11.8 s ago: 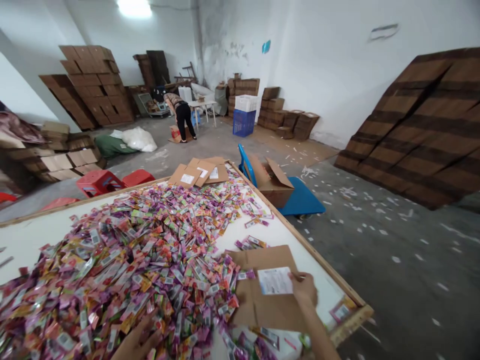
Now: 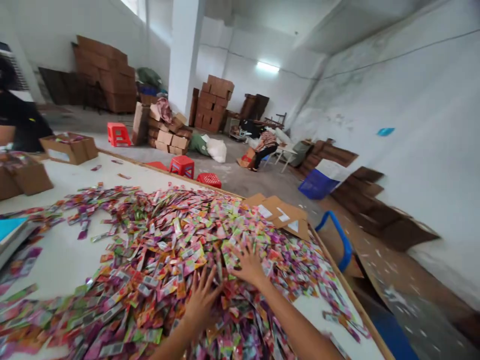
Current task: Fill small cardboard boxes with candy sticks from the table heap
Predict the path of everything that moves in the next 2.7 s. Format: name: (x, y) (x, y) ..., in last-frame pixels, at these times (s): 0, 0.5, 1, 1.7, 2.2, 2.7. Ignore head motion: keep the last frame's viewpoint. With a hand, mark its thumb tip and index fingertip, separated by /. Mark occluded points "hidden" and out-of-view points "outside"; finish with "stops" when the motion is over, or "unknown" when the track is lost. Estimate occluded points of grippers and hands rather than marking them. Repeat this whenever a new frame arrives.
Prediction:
right hand: (232, 260)/(233, 239) (231, 241)/(233, 226) outside unknown

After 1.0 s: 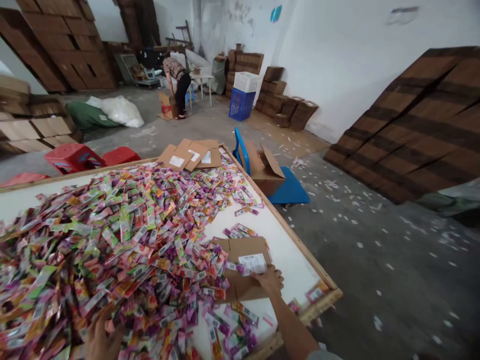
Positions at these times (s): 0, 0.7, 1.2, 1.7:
small cardboard box with white label: (246, 268) (186, 297) (166, 357) outside
left hand: (121, 319)/(114, 305) (100, 285)/(120, 271) unknown

